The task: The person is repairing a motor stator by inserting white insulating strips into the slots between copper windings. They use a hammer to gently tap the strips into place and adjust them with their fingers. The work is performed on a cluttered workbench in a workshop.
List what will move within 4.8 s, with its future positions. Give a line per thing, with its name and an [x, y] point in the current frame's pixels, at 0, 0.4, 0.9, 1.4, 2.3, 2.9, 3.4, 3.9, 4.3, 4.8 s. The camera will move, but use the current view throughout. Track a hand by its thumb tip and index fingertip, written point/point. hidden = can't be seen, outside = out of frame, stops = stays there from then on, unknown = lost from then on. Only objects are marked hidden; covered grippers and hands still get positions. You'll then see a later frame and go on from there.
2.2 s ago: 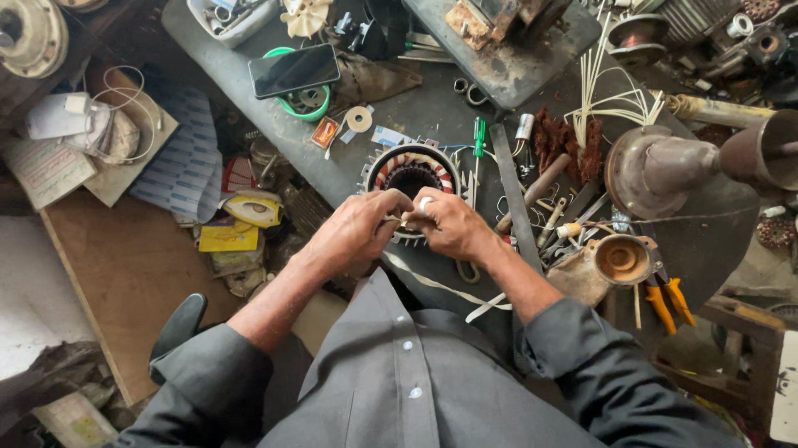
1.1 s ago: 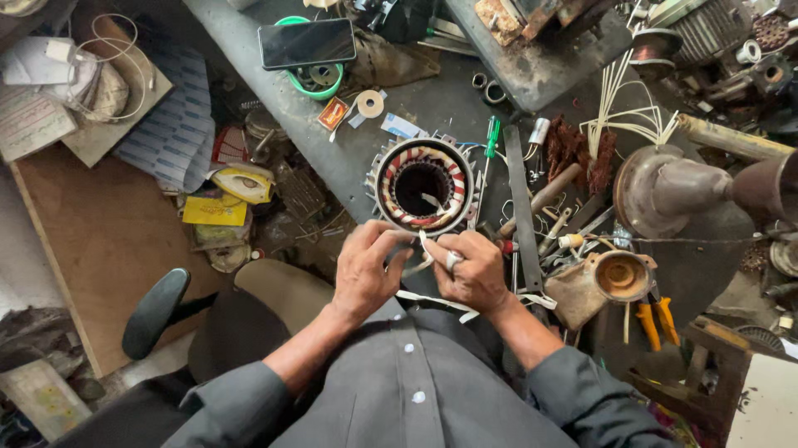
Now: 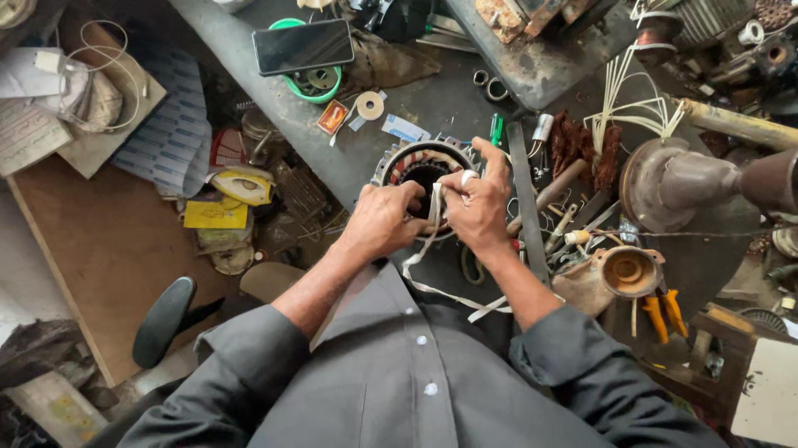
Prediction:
motor stator with copper windings in finned blue housing: [426, 184] [421, 183] [428, 183] [436, 182] [457, 211] [451, 204] [446, 208] [455, 208] [455, 201] [461, 200]
long white insulating tape strip: [421, 284] [419, 284] [426, 288] [496, 308] [452, 320] [483, 327] [499, 351] [502, 314] [507, 309] [521, 317]
left hand: [432, 224]/[423, 204] [419, 212]/[426, 211] [431, 216]/[431, 201] [420, 216]/[427, 211] [439, 238]/[448, 232] [435, 236]/[446, 230] [432, 235]/[442, 229] [436, 233]/[447, 231] [441, 233]/[448, 222] [440, 227]/[450, 224]
right hand: [444, 191]/[445, 182] [440, 223]/[441, 199] [433, 244]/[445, 204] [411, 257]/[453, 214] [527, 320]/[543, 321] [560, 353]/[570, 353] [587, 369]/[603, 369] [529, 388]/[534, 381] [517, 363]/[533, 385] [538, 393]/[526, 392]

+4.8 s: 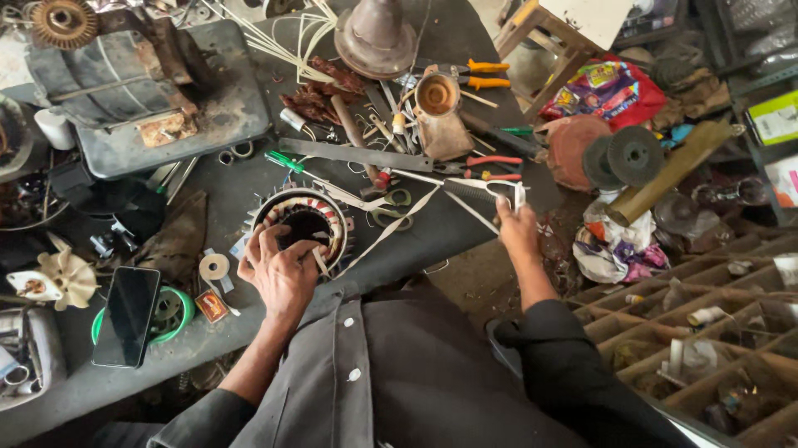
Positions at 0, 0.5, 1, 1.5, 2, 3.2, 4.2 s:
motor stator with copper windings in finned blue housing: [301, 229] [300, 232] [297, 230] [297, 228] [303, 227] [284, 244] [296, 292]
long white insulating tape strip: [424, 202] [422, 200] [422, 213] [440, 203] [421, 240] [432, 219] [335, 269]
left hand: [316, 253]/[316, 244] [312, 256]/[315, 247] [313, 255]/[312, 246] [313, 250]/[313, 241] [312, 248]/[315, 239] [308, 262]/[304, 251] [340, 304]/[337, 294]
right hand: [503, 202]/[502, 210] [507, 182]/[515, 193] [497, 186]/[501, 192] [574, 199]/[576, 197] [493, 240]/[492, 233] [510, 106]/[499, 111] [292, 189]/[275, 189]

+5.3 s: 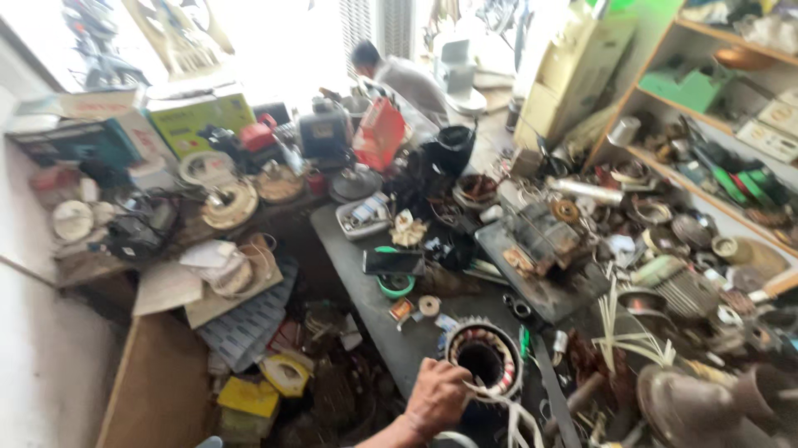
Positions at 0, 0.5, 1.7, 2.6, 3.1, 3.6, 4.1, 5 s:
motor stator with copper windings in finned blue housing: [481, 361] [482, 358] [482, 358] [473, 342] stops
long white insulating tape strip: [509, 408] hidden [470, 425] [476, 386] [468, 378] [464, 379] stops
left hand: [471, 397]/[469, 395] [471, 404]/[473, 402] [459, 411]/[469, 401] [458, 401]/[468, 386] [467, 403]/[470, 388] stops
right hand: [486, 399]/[488, 372] [477, 385]/[479, 369] [481, 397]/[483, 388] [494, 363]/[493, 351] [485, 354]/[496, 352] [484, 372]/[476, 352] [483, 379]/[469, 362] [478, 374]/[468, 360]

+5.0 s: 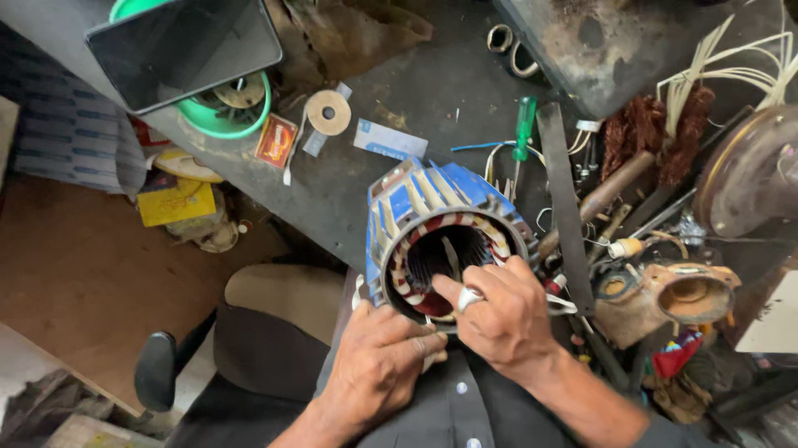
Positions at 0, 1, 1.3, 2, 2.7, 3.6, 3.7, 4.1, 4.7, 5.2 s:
motor stator with copper windings in finned blue housing: [446, 246] [436, 267] [447, 278] [446, 281] [441, 276] [446, 277] [441, 289] [440, 276] [433, 280] [457, 292]
long white insulating tape strip: [430, 333] [453, 362] [453, 343] [441, 343] [431, 348] [454, 354] [439, 364] [417, 364] [435, 359] [460, 343]
left hand: [437, 353]/[444, 338] [402, 353]/[421, 346] [391, 340]/[414, 336] [397, 322]/[409, 312] [390, 321]/[399, 313] [399, 328]/[399, 315] [399, 328]/[401, 314] [394, 301]/[389, 287] [406, 325]/[397, 303] [418, 349]/[410, 321]
right hand: [457, 293]/[436, 274] [442, 284]/[430, 272] [444, 262]/[427, 256] [432, 263]/[420, 256] [422, 288]/[425, 270] [430, 271]/[421, 258] [436, 271]/[418, 259] [429, 290]/[407, 275] [485, 322]/[469, 311] [466, 356]/[468, 345]

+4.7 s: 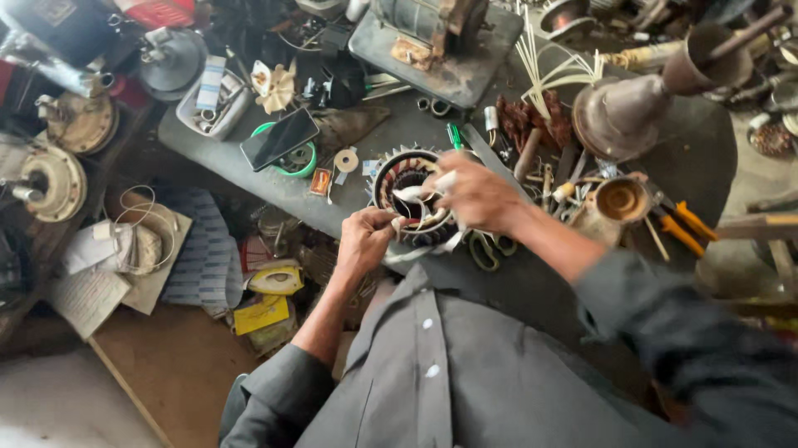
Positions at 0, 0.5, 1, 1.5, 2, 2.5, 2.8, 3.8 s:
motor stator with copper windings in finned blue housing: [415, 195] [421, 189] [414, 198] [414, 164] [437, 198] [400, 187] stops
long white insulating tape strip: [430, 246] [453, 248] [393, 167] [403, 165] [546, 299] [516, 283] [437, 263] [440, 288]
left hand: [403, 219]/[399, 216] [410, 224]/[406, 220] [415, 209]/[410, 219] [424, 193]/[428, 199] [429, 236]/[442, 220] [415, 188]/[425, 174] [401, 187]/[409, 171] [399, 263]/[408, 229]
right hand: [449, 207]/[437, 201] [472, 279]/[474, 278] [424, 231]/[425, 233] [439, 255]/[462, 261] [584, 307]/[617, 303] [424, 227]/[430, 213] [410, 210]/[421, 207] [414, 221]/[425, 216]

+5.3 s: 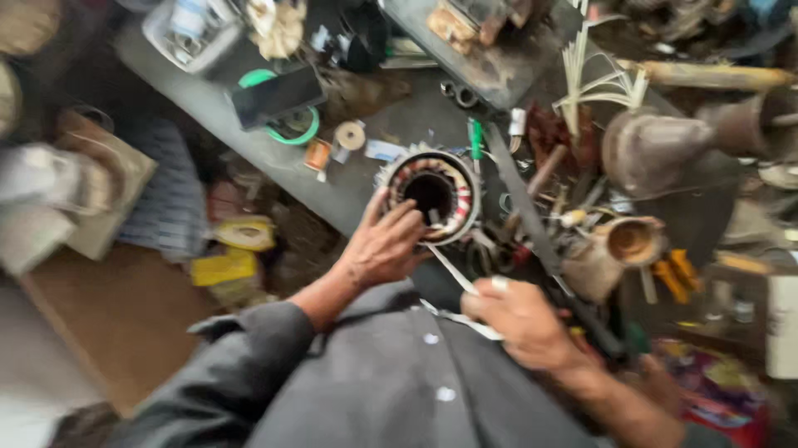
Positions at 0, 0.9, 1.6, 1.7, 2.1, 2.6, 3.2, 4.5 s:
motor stator with copper windings in finned blue housing: [430, 197] [445, 198] [435, 180] stops
long white insulating tape strip: [461, 284] [457, 266] [442, 287] [418, 246] [426, 235] [428, 237] [429, 229] [434, 236]
small red-headed hammer with black grip: [567, 299] [567, 299] [567, 310] [567, 311] [566, 317] [483, 218] [490, 217] [491, 203]
left hand: [430, 252]/[425, 225] [430, 255]/[427, 221] [425, 243]/[417, 256] [430, 239]/[417, 255] [443, 232]/[425, 255] stops
right hand: [474, 289]/[472, 309] [460, 266]/[452, 277] [544, 288]/[547, 273] [560, 288]/[554, 269] [560, 324]/[553, 283] [505, 247]/[483, 219] [494, 235]/[481, 206] [501, 212]/[475, 180]

